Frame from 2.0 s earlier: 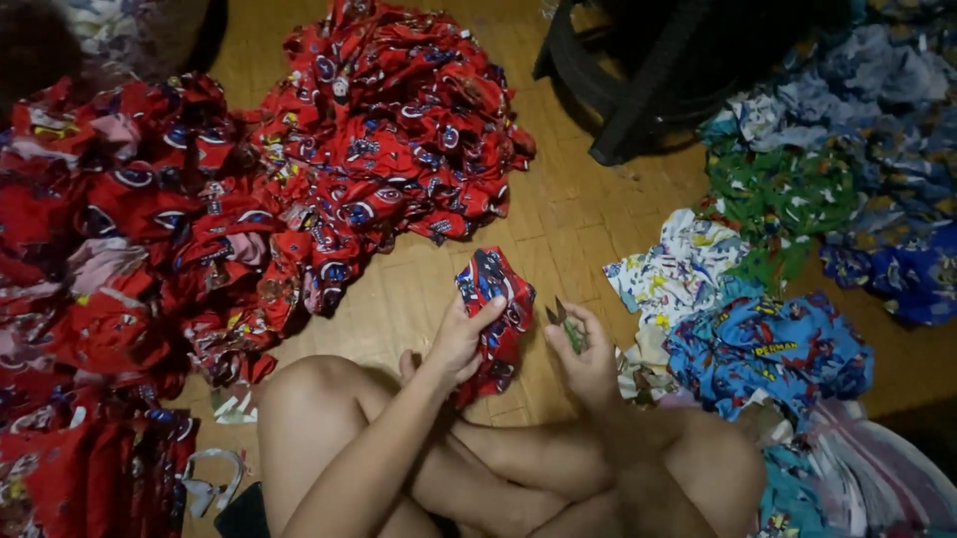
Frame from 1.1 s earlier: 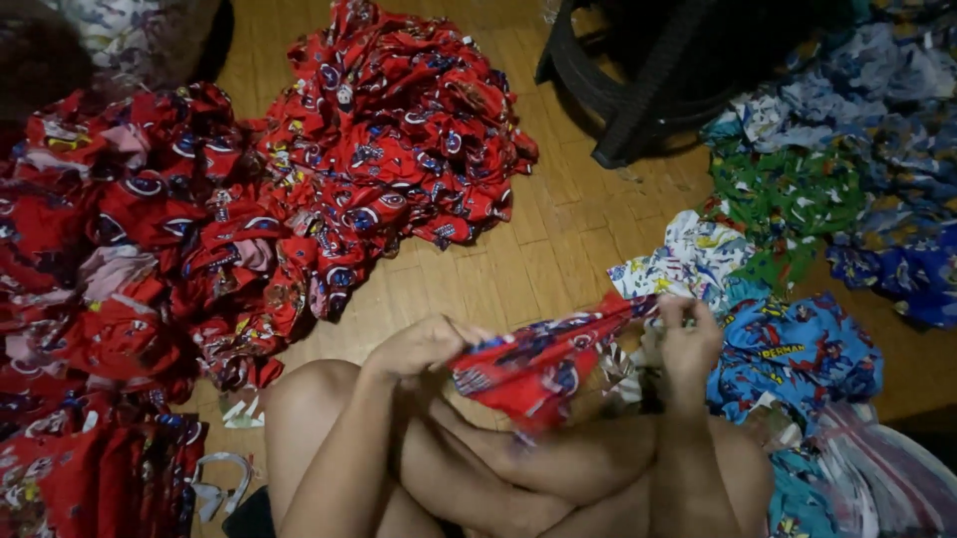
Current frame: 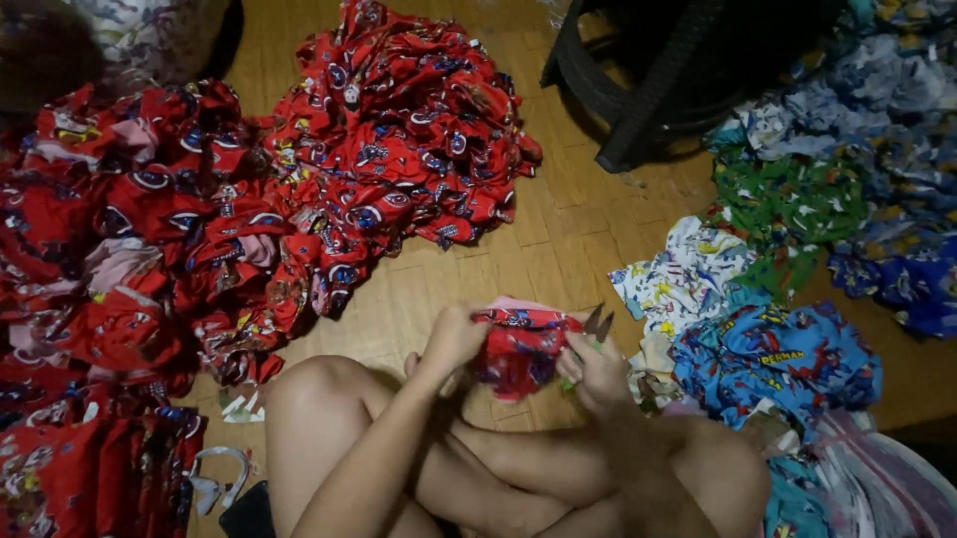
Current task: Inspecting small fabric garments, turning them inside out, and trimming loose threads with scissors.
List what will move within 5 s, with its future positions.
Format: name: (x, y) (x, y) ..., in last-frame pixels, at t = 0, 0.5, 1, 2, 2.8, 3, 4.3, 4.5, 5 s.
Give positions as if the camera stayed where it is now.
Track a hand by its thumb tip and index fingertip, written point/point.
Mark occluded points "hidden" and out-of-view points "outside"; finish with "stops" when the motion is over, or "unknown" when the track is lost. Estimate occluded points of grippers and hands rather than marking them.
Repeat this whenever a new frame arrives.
green-handled thread snips: (592, 335) (568, 337) (562, 326) hidden (468, 467) (438, 468) (729, 295) (750, 310) (621, 357)
small red Captain America shirt: (522, 348) (508, 338) (492, 336) (523, 353) (333, 478) (349, 452) (535, 350) (549, 289) (506, 346)
left hand: (492, 321)/(491, 322) (541, 338)/(526, 297) (512, 298)/(487, 283) (493, 379)/(492, 358) outside outside (389, 255)/(391, 245) (397, 258)/(401, 250) (401, 326)/(400, 317)
right hand: (572, 331)/(571, 323) (544, 338)/(546, 322) (552, 335)/(555, 307) (612, 324)/(616, 309) (431, 488)/(437, 467) (425, 491)/(419, 463) (695, 296)/(698, 283) (706, 314)/(714, 304) (611, 364)/(613, 356)

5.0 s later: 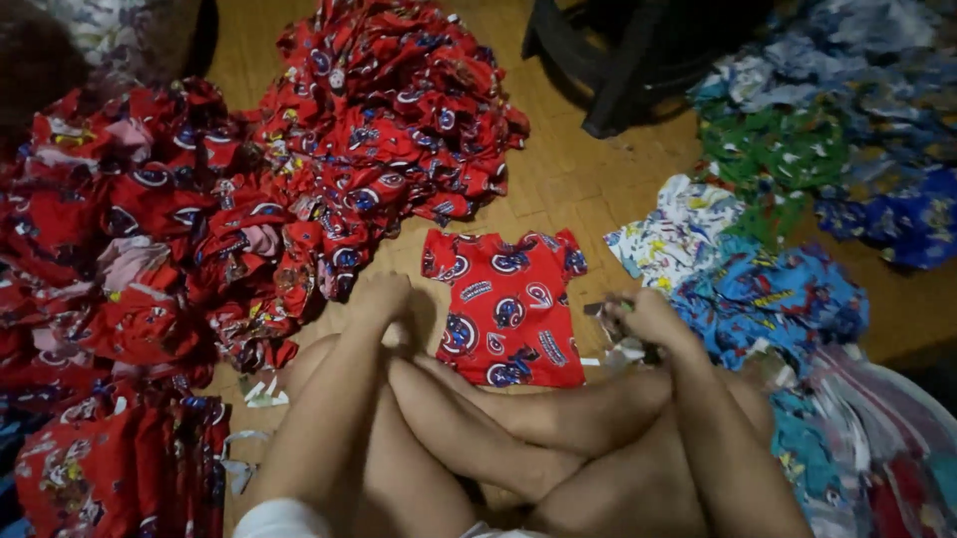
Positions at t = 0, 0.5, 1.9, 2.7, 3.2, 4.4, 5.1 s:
green-handled thread snips: (616, 308) hidden hidden (653, 261) hidden (445, 476) (357, 500)
small red Captain America shirt: (505, 309) (500, 307) (497, 301) (486, 326) stops
small red Captain America shorts: hidden hidden hidden (383, 2) (245, 224) (350, 450) (335, 460)
left hand: (402, 301)/(401, 293) (441, 278)/(437, 258) (444, 261)/(427, 248) outside outside (318, 508)/(295, 497) (318, 523)/(310, 504)
right hand: (607, 316)/(609, 309) (567, 265)/(565, 255) (541, 215)/(548, 218) (640, 265)/(652, 251) (636, 272)/(644, 266) (413, 498)/(415, 476) (344, 512)/(338, 497)

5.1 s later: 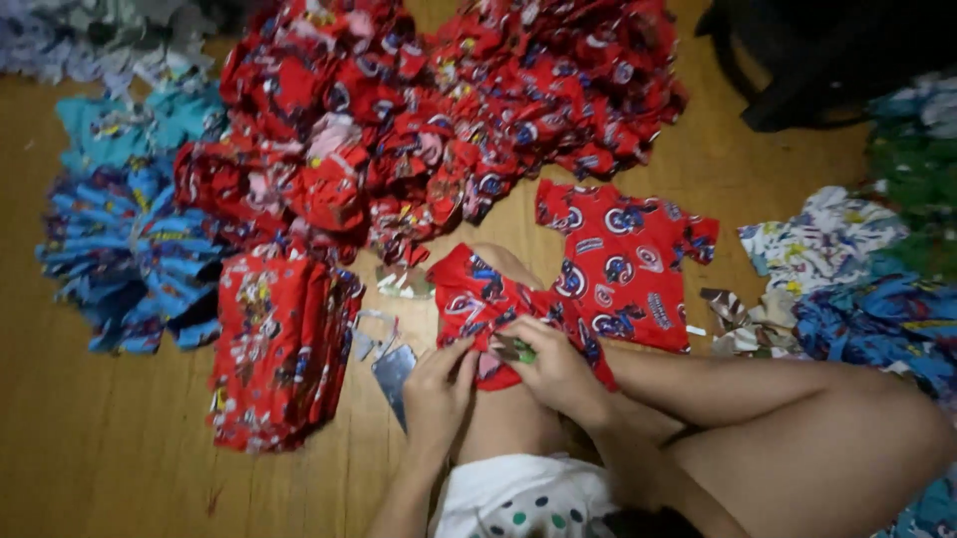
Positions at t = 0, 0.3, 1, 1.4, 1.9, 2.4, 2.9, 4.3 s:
green-handled thread snips: (514, 350) (535, 360) (653, 349) (770, 426) (945, 357) outside outside (467, 452)
small red Captain America shorts: (501, 311) (488, 311) (525, 396) (618, 521) (704, 328) (769, 217) (834, 331) (486, 334)
left hand: (472, 360)/(470, 341) (461, 365)/(454, 343) (560, 494)/(569, 454) (728, 529)/(851, 445) (536, 313)/(555, 289) (659, 212)/(648, 184) (884, 290)/(837, 282) (350, 321)/(351, 297)
right hand: (502, 356)/(498, 342) (511, 361)/(508, 352) (630, 342)/(620, 342) (786, 508)/(657, 335) (950, 388)/(912, 358) outside outside (489, 469)/(449, 440)

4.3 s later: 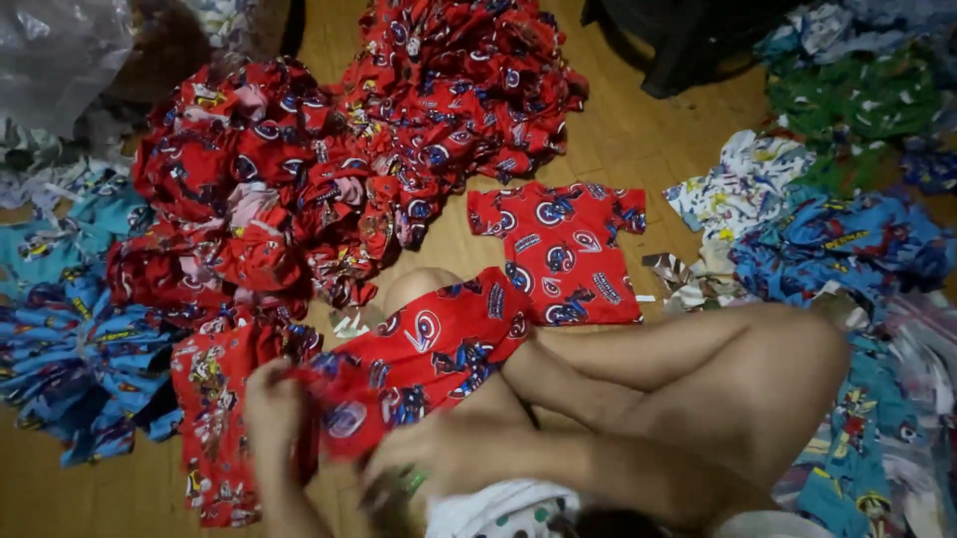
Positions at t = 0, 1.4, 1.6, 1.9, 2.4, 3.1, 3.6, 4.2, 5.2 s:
green-handled thread snips: (395, 486) (562, 267) (606, 260) hidden hidden hidden hidden (634, 244) (515, 236)
small red Captain America shirt: (565, 250) (565, 250) (565, 250) (565, 250) (565, 250) (565, 250) (565, 250) (553, 180) (319, 243)
small red Captain America shorts: (419, 363) (437, 332) (445, 344) (445, 351) (408, 350) (522, 250) (542, 219) hidden hidden
left hand: (287, 387)/(286, 364) (512, 336)/(520, 328) (372, 322)/(370, 322) (380, 370)/(393, 382) (331, 357)/(319, 343) (480, 241)/(476, 214) (489, 252)/(485, 253) (490, 211)/(492, 214) (392, 234)/(353, 251)
right hand: (422, 496)/(374, 480) (530, 265)/(543, 244) (570, 257)/(578, 265) (485, 313)/(498, 312) (446, 314)/(457, 300) (560, 252)/(580, 243) (612, 276)/(628, 276) (632, 207)/(632, 202) (494, 190)/(507, 206)

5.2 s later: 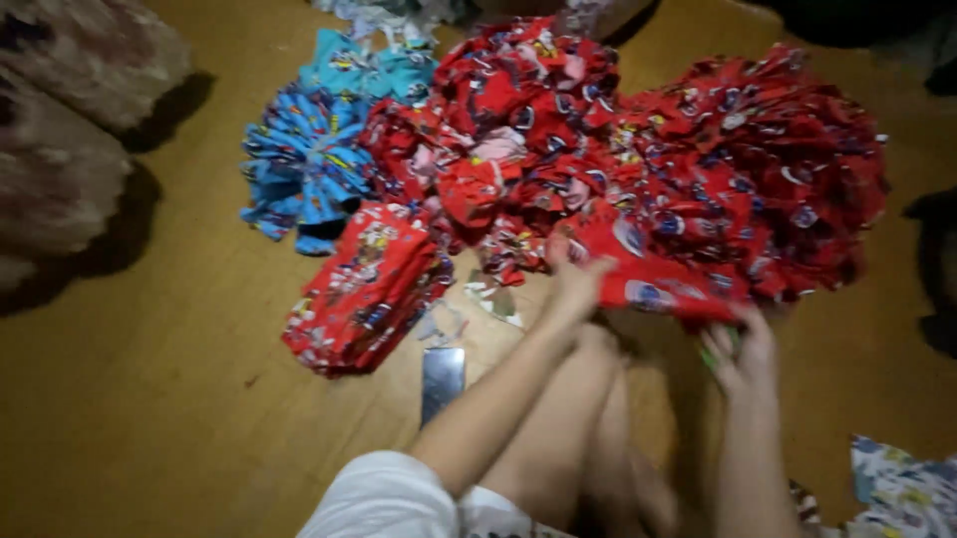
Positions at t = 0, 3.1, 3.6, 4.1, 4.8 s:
green-handled thread snips: (713, 351) hidden hidden (800, 444) (793, 470)
small red Captain America shirt: (652, 272) (355, 262) (358, 267) (357, 264) (385, 280)
left hand: (612, 253)/(565, 235) (335, 341)/(330, 338) (353, 348)/(333, 325) (373, 347)/(364, 342) (435, 264)/(419, 232)

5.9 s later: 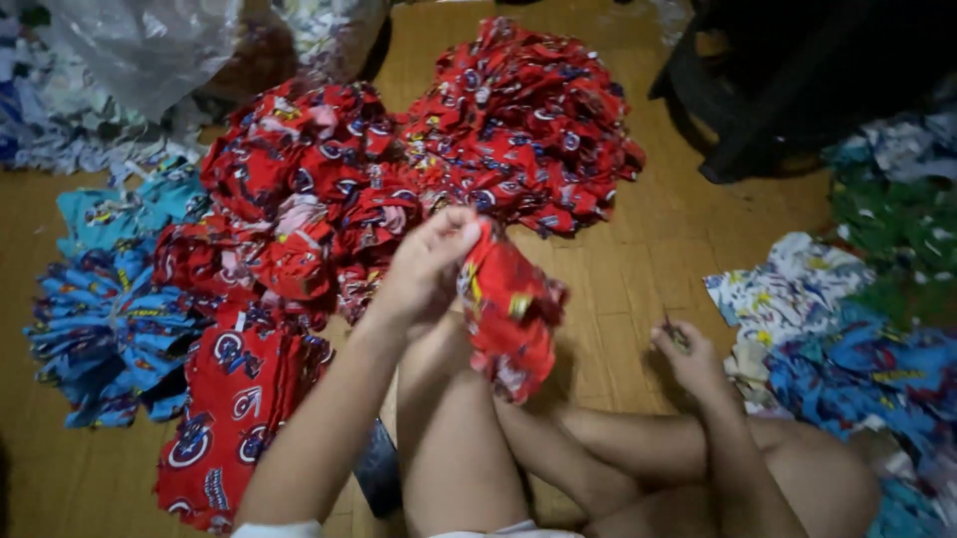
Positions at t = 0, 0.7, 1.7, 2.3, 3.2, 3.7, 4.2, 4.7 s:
green-handled thread snips: (676, 335) (690, 370) (678, 399) (667, 377) (672, 386) (693, 393) (713, 400) (648, 419)
small red garment with yellow cartoon print: (508, 311) (622, 411) (574, 420) (589, 401) (570, 394) (608, 401) (591, 441) (545, 400)
left hand: (470, 231)/(477, 224) (579, 377)/(591, 373) (579, 380)/(570, 405) (578, 388)/(560, 366) (599, 373)/(580, 354) (562, 427)/(527, 442) (525, 477)/(513, 474) (515, 349)/(519, 326)
right hand: (651, 334)/(661, 328) (658, 374)/(655, 359) (633, 410)/(646, 387) (630, 384)/(631, 366) (651, 388)/(668, 350) (714, 361)/(737, 360) (656, 417)/(654, 406) (625, 421)/(621, 410)

